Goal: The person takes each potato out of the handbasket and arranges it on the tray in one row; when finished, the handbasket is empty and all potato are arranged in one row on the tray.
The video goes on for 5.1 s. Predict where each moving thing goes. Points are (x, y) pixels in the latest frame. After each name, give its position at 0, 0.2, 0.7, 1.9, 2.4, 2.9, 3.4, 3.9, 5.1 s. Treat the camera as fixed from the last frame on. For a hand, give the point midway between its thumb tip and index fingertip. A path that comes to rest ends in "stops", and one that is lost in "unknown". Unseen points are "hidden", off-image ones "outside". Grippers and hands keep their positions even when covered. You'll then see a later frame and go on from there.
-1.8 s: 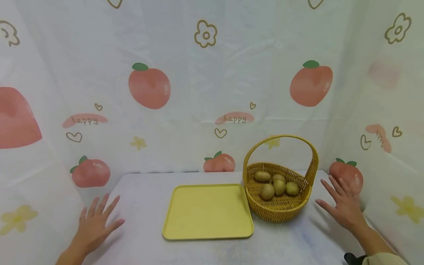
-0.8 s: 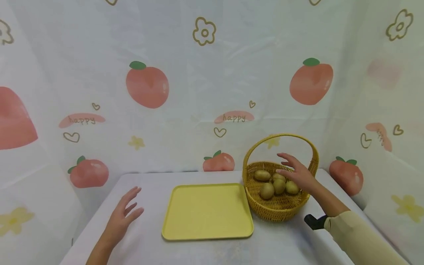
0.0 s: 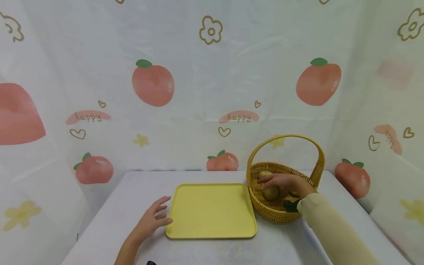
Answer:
potato: (270, 192) (271, 193) (267, 191) (255, 189) (232, 199) (209, 212) (195, 214) (190, 218) (175, 217)
left hand: (168, 209) (169, 212) (168, 217) (168, 222) stops
right hand: (259, 188) (261, 192) (266, 194) (248, 190) (225, 204) (203, 217) (187, 217) (184, 219) (173, 217)

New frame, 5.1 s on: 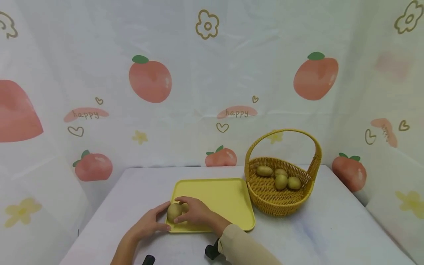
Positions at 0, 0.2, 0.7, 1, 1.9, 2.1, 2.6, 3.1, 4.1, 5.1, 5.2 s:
potato: (281, 182) (281, 182) (281, 182) (281, 182) (281, 182) (281, 182) (280, 183) (279, 188) (254, 183) (199, 208) (196, 208)
right hand: (172, 213) (178, 212) (200, 209) (220, 197) (266, 167) (267, 171) (269, 179) (272, 190) (246, 187) (193, 210) (191, 211)

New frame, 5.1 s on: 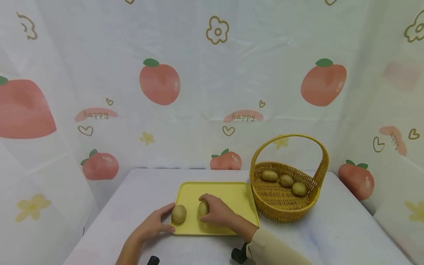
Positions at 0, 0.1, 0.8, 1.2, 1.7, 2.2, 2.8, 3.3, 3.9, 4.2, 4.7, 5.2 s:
potato: (204, 210) (201, 211) (193, 214) stops
right hand: (198, 212) (196, 213) (186, 216) (188, 215) (210, 201) (249, 186) (267, 169) (263, 175) (264, 179) (261, 181) (259, 187) (259, 178)

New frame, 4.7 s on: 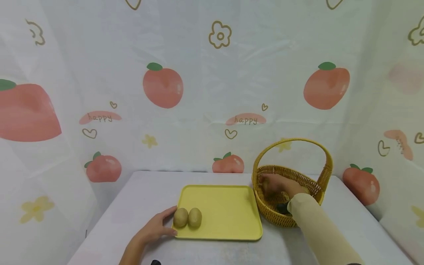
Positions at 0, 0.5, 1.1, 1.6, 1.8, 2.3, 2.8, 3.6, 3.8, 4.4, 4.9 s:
potato: (267, 186) (267, 178) (261, 189) (240, 201) (233, 207) (211, 216) (208, 218) stops
right hand: (262, 191) (262, 182) (255, 192) (233, 205) (225, 211) (204, 219) (199, 221) (228, 200) (243, 193) (271, 168) (280, 173)

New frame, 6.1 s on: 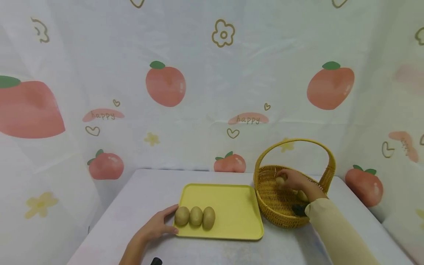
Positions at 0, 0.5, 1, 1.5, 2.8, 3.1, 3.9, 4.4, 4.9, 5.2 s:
potato: (282, 181) (275, 181) (265, 193) (241, 204) (222, 219) stops
potato: (303, 195) (303, 195) (303, 195) (303, 195) (303, 195) (303, 195) (303, 195) (307, 195) (295, 194) (289, 193)
right hand: (278, 183) (270, 183) (260, 194) (235, 208) (234, 204) (252, 189) (286, 173) (288, 180) (284, 187) (279, 190)

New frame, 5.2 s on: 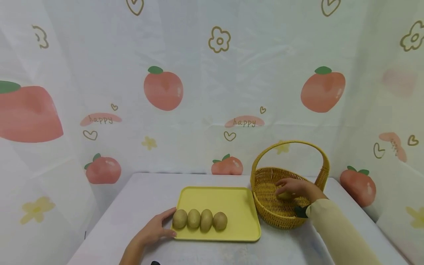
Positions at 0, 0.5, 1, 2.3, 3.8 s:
potato: (285, 194) (279, 193) (276, 190) (238, 218) (234, 219)
right hand: (276, 191) (271, 196) (272, 192) (234, 219) (230, 220)

